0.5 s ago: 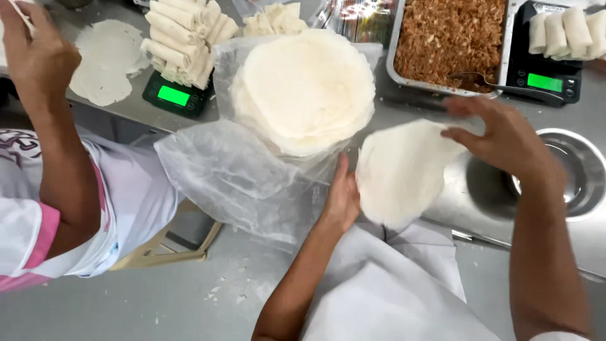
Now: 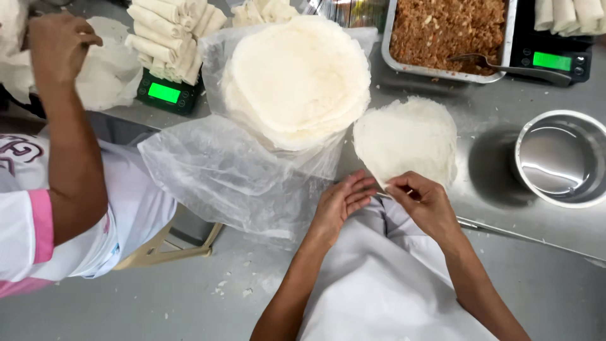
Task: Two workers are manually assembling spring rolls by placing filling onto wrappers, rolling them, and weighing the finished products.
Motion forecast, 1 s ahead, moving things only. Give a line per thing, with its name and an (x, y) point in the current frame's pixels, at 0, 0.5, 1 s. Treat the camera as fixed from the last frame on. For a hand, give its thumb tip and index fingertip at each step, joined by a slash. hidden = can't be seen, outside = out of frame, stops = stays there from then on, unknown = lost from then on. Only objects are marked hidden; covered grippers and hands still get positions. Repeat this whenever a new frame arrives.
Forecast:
thin round white spring roll wrapper: (403, 149) (406, 163) (413, 162)
left hand: (347, 176)/(363, 171) (358, 159)/(356, 141) (368, 163)/(357, 141)
right hand: (385, 191)/(385, 187) (392, 193)/(387, 187) (377, 165)/(374, 162)

